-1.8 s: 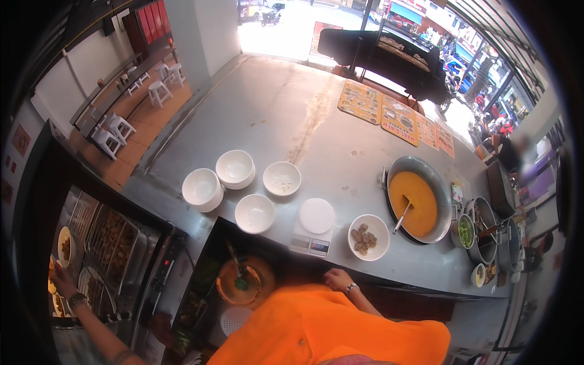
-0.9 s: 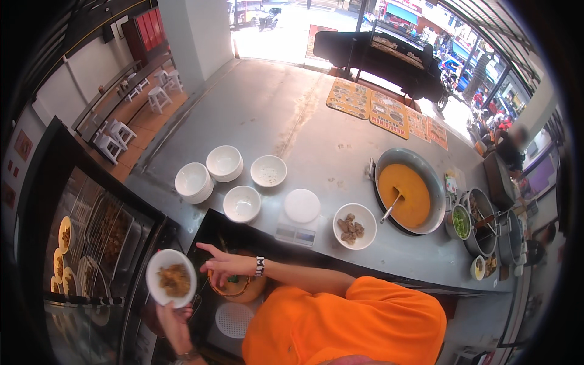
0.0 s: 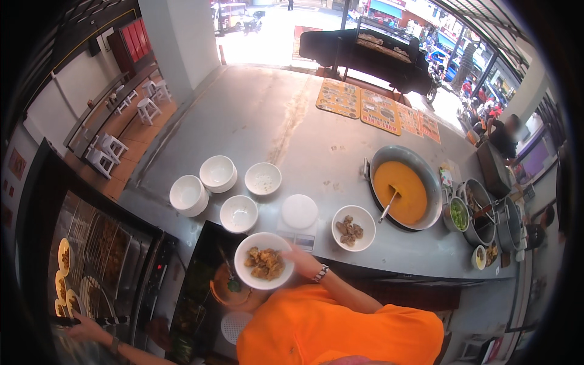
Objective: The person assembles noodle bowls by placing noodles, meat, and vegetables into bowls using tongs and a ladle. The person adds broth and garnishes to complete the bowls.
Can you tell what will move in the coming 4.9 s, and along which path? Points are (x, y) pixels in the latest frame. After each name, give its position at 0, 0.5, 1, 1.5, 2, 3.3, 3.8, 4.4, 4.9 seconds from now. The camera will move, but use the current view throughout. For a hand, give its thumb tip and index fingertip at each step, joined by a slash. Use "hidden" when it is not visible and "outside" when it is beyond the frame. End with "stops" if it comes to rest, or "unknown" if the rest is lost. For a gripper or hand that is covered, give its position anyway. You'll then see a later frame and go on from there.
small white bowl of fried meat: (265, 261) (286, 240) (354, 234) (392, 228) (365, 217) (364, 221) (363, 217) (367, 218) (369, 218)
glass door of food warmer: (91, 330) (89, 315) (98, 278) (98, 263) (107, 267) (104, 294) stops
left hand: (69, 308)/(66, 326) (73, 271)/(65, 287) (92, 217)/(74, 227) (100, 198)/(77, 204) (108, 217)/(89, 208) (241, 220)/(243, 215) (345, 215)/(344, 207) (312, 226)/(317, 220) (222, 291)/(225, 288)
right hand: (281, 253)/(274, 239) (306, 234)/(299, 221) (371, 239)/(363, 233) (406, 234)/(402, 229) (372, 226)/(378, 211) (377, 225)/(378, 211) (379, 215)/(376, 207) (380, 218)/(378, 207) (384, 218)/(387, 208)

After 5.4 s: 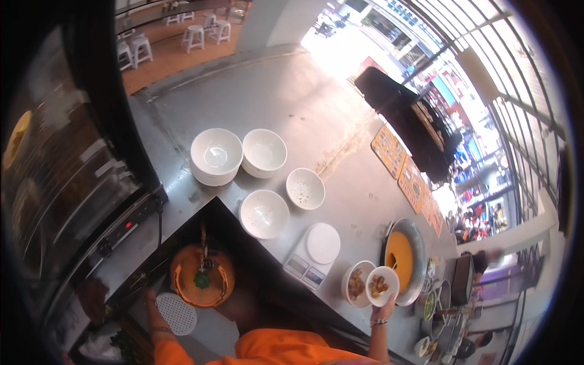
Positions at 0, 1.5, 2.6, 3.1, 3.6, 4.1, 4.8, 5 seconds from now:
small white bowl of fried meat: (382, 286) (374, 287) (373, 285) (373, 284) (377, 289) (377, 307) (373, 301) (366, 287)
black-tipped tongs: hidden hidden (384, 246) (372, 242) (376, 249) (378, 264) (401, 276) (414, 284)
left hand: (153, 282)/(152, 282) (165, 332)/(164, 323) (369, 270)/(371, 267) (367, 273)/(365, 260) (367, 279)/(365, 266) (366, 294)/(368, 278) (364, 290)/(361, 269) (354, 281)/(351, 263)
right hand: (394, 293)/(391, 286) (386, 296)/(381, 287) (386, 293)/(378, 285) (384, 291)/(375, 282) (393, 296)/(383, 284) (377, 294)/(370, 280) (403, 279)/(399, 277) (420, 292)/(416, 289)

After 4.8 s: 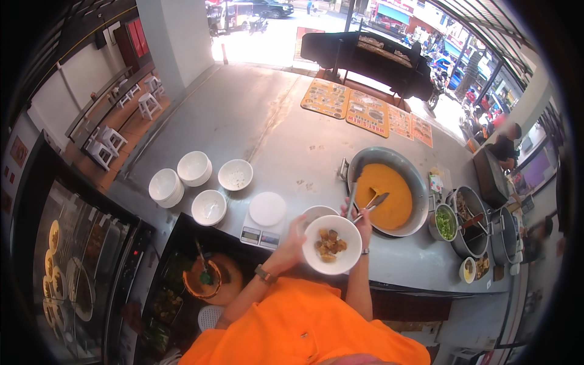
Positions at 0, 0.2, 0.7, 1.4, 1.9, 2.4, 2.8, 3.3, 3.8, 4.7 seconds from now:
small white bowl of fried meat: (332, 245) (323, 233) (314, 217) (316, 214) (317, 216) (316, 217) (313, 217) (308, 212) (269, 212) (255, 241)
black-tipped tongs: (360, 208) (379, 211) (368, 225) (337, 226) (331, 229) (326, 231) (338, 231) (347, 230) (338, 236) (341, 230)
left hand: (307, 236)/(306, 218) (299, 231)/(299, 217) (297, 224)/(297, 213) (302, 227)/(302, 211) (303, 230)/(303, 214) (304, 232)/(299, 213) (303, 232)/(297, 212) (299, 229)/(291, 208) (255, 228)/(253, 218) (241, 257)/(238, 248)
right hand: (365, 210)/(357, 210) (393, 217)/(384, 216) (373, 235)/(366, 233) (341, 243)/(354, 230) (336, 245)/(348, 230) (328, 247)/(338, 237) (341, 246)/(350, 238) (349, 244)/(358, 237) (342, 250)/(351, 241) (345, 243)/(353, 238)

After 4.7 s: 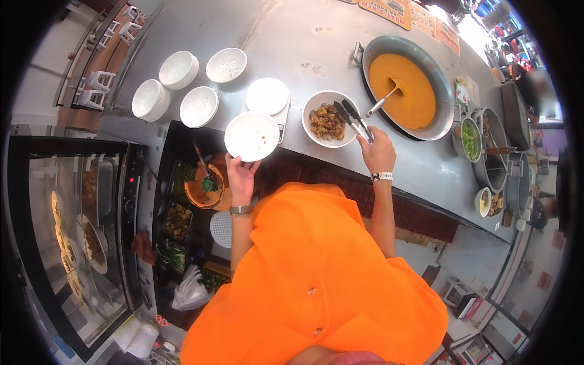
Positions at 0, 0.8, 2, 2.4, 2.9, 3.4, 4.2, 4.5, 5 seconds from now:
small white bowl of fried meat: (252, 136) (243, 147) (189, 121) (196, 105) stops
large white bowl of meat: (330, 119) (330, 119) (330, 119) (330, 119) (330, 119) (326, 120) (234, 264) (250, 263) (222, 247)
black-tipped tongs: (355, 121) (348, 129) (312, 99) (344, 125) (341, 101) (377, 138) (191, 184) hidden hidden
left hand: (239, 157)/(235, 146) (232, 168)/(229, 157) (190, 138)/(187, 132) (192, 121)/(190, 118) (268, 150)/(274, 145) (317, 136)/(315, 120) (252, 282)/(249, 276) (265, 277)/(267, 271) (229, 269)/(231, 261)
right hand: (360, 137)/(369, 132) (360, 147)/(367, 134) (322, 119)/(328, 99) (344, 145)/(358, 132) (341, 125)/(352, 117) (372, 161)/(379, 153) (191, 185)/(191, 172) (194, 181)/(194, 173) (189, 180)/(192, 176)

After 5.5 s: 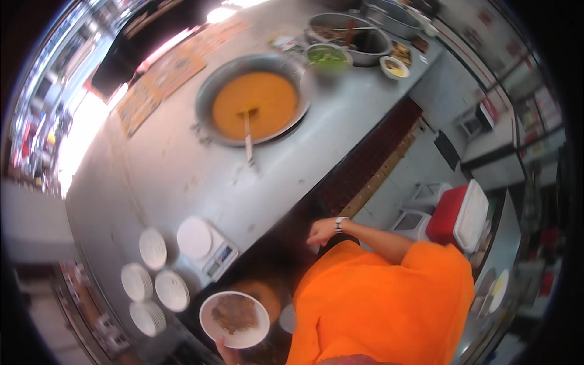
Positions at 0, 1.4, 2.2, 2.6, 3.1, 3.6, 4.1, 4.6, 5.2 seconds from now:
large white bowl of meat: (235, 319) (380, 90) (384, 79) stops
metal strainer basket with marrow bones: hidden (371, 46) (362, 58) (366, 53) (361, 71) (361, 62) (369, 56) (380, 44) (380, 33)
long steel tongs: (339, 32) (339, 32) (355, 35) (366, 30) stops
left hand: (219, 334)/(220, 323) (368, 90)/(358, 98) (372, 61)/(369, 61) (377, 62)/(375, 64) (371, 59)/(360, 58) (372, 52)/(364, 56) (373, 51)/(368, 51) (372, 32)/(368, 32) (366, 21)/(364, 23)
right hand: (308, 243)/(317, 246) (381, 43)/(379, 44) (369, 28)/(365, 27) (382, 50)/(380, 49) (385, 50)/(385, 51) (387, 47)/(385, 46) (386, 47)/(385, 46) (383, 45)/(382, 44) (378, 33)/(376, 28)

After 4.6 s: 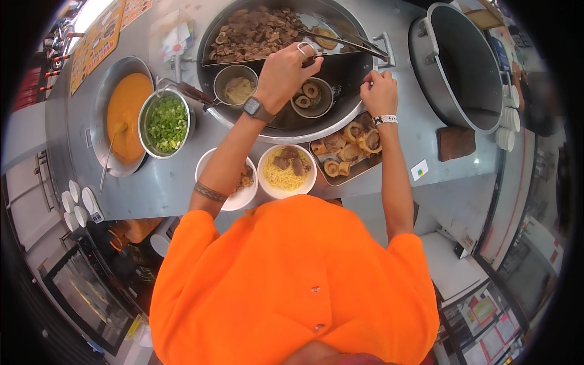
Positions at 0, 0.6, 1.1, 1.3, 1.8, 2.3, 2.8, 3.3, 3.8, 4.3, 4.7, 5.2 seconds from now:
metal strainer basket with marrow bones: (312, 98) (298, 89) (286, 103) (287, 104) (309, 98) (303, 101) (305, 102) (299, 103) (285, 113) stops
long steel tongs: (347, 42) (341, 40) (329, 31) (347, 18) (404, 145) (385, 165) (375, 155) (370, 149) (365, 151) (315, 154) (274, 152) (183, 156)
steel bowl of chopped green onions: (165, 122) (165, 122) (165, 122) (165, 122) (165, 122) (165, 122) (165, 122) (165, 122) (165, 122) (165, 122) (163, 133) (158, 160)
left hand: (321, 63)/(309, 58) (276, 48)/(269, 52) (246, 66)/(244, 70) (274, 63)/(265, 66) (330, 74)/(325, 64) (320, 63)/(307, 58) (315, 52)/(302, 50) (301, 50)/(294, 50) (293, 99)/(288, 86) (152, 147)/(160, 142) (164, 145)/(163, 146) (166, 170)/(164, 172)
right hand: (368, 84)/(368, 81) (370, 60)/(375, 50) (351, 41)/(350, 36) (367, 40)/(369, 36) (406, 180)/(401, 178) (386, 200)/(378, 197) (375, 191)/(370, 188) (374, 185)/(367, 183) (369, 183)/(369, 173) (330, 199)/(338, 182) (300, 190)/(306, 167) (204, 173)/(206, 160)

